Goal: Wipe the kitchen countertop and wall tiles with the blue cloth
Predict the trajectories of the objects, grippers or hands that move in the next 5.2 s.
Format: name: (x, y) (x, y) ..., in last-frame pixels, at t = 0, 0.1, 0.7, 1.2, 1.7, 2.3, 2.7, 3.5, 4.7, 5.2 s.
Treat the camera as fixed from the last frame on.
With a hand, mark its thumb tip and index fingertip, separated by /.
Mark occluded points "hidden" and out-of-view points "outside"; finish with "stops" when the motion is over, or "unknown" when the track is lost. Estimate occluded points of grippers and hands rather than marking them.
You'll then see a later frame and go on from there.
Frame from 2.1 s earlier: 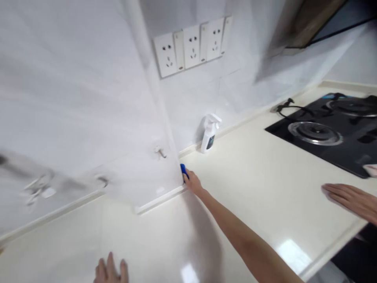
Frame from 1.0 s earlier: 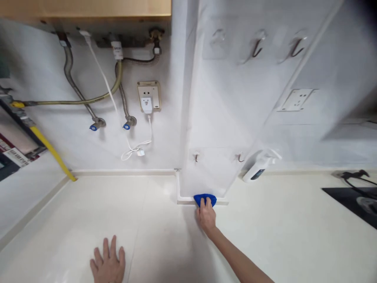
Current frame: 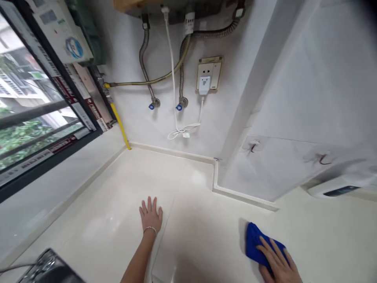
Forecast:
blue cloth: (262, 245) (266, 251) (200, 176) (200, 175) (219, 227) (260, 226) (184, 237) (212, 250) (192, 172) (156, 161)
left hand: (159, 210)/(154, 199) (159, 209)/(154, 199) (160, 210)/(156, 200) (160, 211)/(156, 201) (159, 208)/(154, 199) (159, 208)/(155, 198) (159, 209)/(155, 198) (95, 233)/(88, 228) (89, 238)/(80, 234) unknown
right hand: (260, 267)/(251, 248) (260, 267)/(255, 252) (197, 183)/(197, 178) (192, 181)/(195, 176) (214, 243)/(212, 233) (247, 227)/(256, 220) (179, 257)/(180, 236) (198, 259)/(199, 242) (183, 174)/(187, 168) (147, 164)/(151, 158)

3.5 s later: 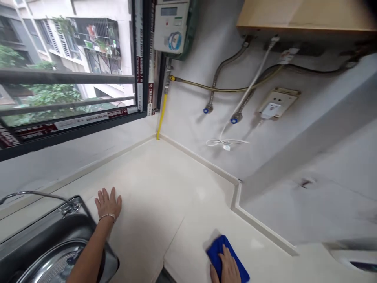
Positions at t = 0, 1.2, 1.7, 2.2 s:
blue cloth: (226, 258) (213, 180) (180, 157) (149, 149)
left hand: (119, 196)/(113, 190) (112, 199)/(104, 192) unknown
right hand: (208, 260)/(212, 245) (204, 179)/(209, 175) (172, 157)/(177, 152) (141, 152)/(143, 146)

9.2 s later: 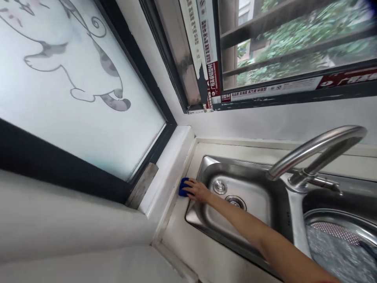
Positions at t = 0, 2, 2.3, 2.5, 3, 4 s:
blue cloth: (185, 187) (221, 150) (203, 150) (198, 167) (189, 233) hidden
right hand: (188, 195)/(182, 191) (215, 155)/(214, 148) (199, 155)/(198, 152) (194, 173)/(191, 169) (193, 233)/(188, 231) unknown

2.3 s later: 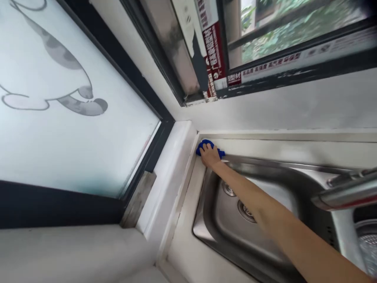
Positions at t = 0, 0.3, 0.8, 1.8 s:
blue cloth: (208, 149) (204, 170) (198, 257) hidden
right hand: (204, 155)/(202, 151) (200, 178)/(196, 172) (203, 259)/(197, 254) unknown

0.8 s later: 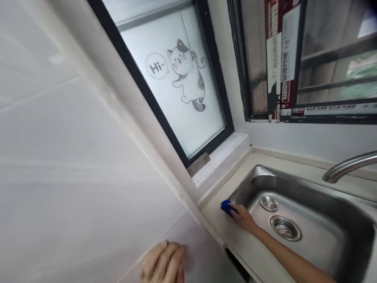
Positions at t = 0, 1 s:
blue cloth: (228, 208) (128, 226)
left hand: (176, 257)/(183, 251) outside
right hand: (232, 208)/(227, 206) (114, 244)/(102, 221)

